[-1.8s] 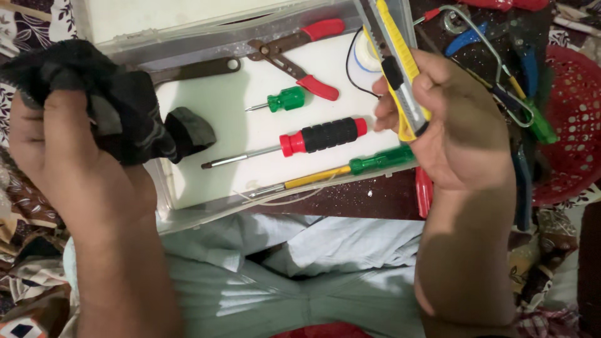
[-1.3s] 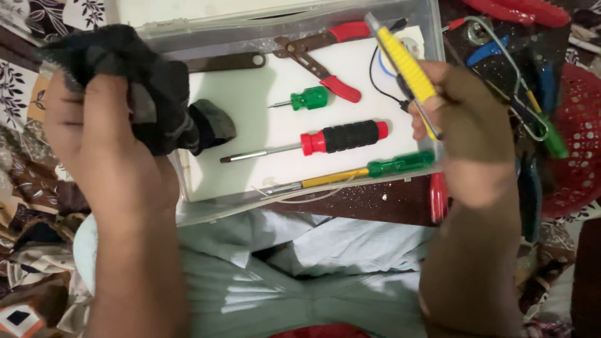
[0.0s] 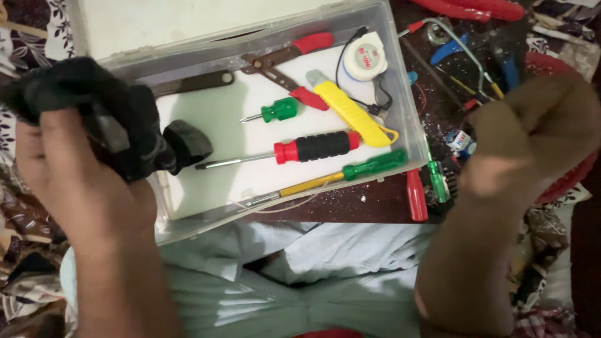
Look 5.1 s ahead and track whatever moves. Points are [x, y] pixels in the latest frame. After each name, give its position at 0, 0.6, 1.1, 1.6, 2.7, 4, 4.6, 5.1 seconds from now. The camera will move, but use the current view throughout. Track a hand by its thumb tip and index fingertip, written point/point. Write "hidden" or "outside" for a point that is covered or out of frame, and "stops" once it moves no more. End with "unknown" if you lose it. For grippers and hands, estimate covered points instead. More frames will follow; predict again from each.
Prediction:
dark gray patterned sock: [108, 115] [125, 105] [125, 135] [134, 145] [239, 128] [247, 148] [203, 134] [226, 134]
small purple-handled screwdriver with yellow shaft: [472, 93] [472, 93] [472, 93] [490, 85] [299, 135] [287, 173] [276, 162] [289, 159]
left hand: [64, 105]/[104, 101] [77, 124]/[127, 118] [78, 132]/[129, 125] [79, 139]/[130, 131] [243, 158]/[241, 139] [257, 173]/[260, 148] [202, 147]/[205, 131] [231, 157]/[231, 136]
right hand: [497, 104]/[512, 125] [519, 83]/[535, 66] [517, 101]/[522, 80] [495, 107]/[511, 90] [310, 167]/[315, 137] [292, 181]/[301, 163] [298, 178]/[306, 159] [309, 170]/[321, 155]

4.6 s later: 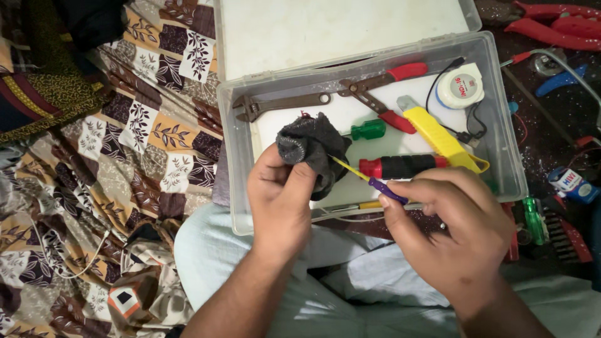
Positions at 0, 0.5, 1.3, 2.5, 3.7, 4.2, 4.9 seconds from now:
dark gray patterned sock: [312, 150] [330, 152] [341, 160] [344, 166] [318, 152] [340, 163] [344, 161]
small purple-handled screwdriver with yellow shaft: [370, 180] [383, 178] [407, 178] [401, 188] [450, 170] [432, 178] [437, 177]
left hand: [310, 161]/[313, 148] [331, 171]/[334, 154] [348, 177]/[351, 160] [338, 189]/[335, 171] [322, 160]/[327, 152] [345, 176]/[346, 153] [348, 180]/[353, 161]
right hand: [389, 197]/[399, 181] [401, 191]/[415, 179] [433, 189]/[447, 169] [419, 195]/[435, 178] [470, 181]/[497, 177] [458, 185]/[473, 179] [464, 182]/[476, 175]

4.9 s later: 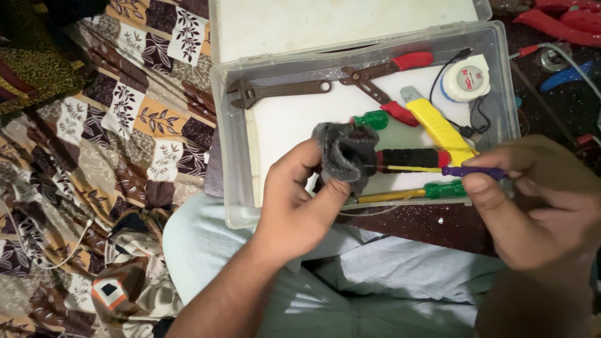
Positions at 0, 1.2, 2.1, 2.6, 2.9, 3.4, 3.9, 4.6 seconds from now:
dark gray patterned sock: [346, 153] [425, 150] [395, 143] [383, 149] [388, 154] [394, 166] [388, 160] [390, 166]
small purple-handled screwdriver with yellow shaft: [443, 171] [435, 149] [420, 142] [398, 131] [408, 139] [419, 154] [417, 148] [417, 161]
left hand: [350, 173]/[355, 153] [425, 178]/[429, 169] [383, 147]/[403, 134] [410, 171]/[408, 122] [411, 182]/[412, 154] [407, 192]/[413, 176] [411, 185]/[412, 163] [408, 191]/[413, 165]
right hand: [470, 177]/[482, 169] [422, 195]/[418, 192] [427, 172]/[426, 157] [413, 177]/[426, 161] [412, 187]/[420, 179] [419, 197]/[417, 204] [415, 189]/[416, 185] [415, 198]/[427, 195]

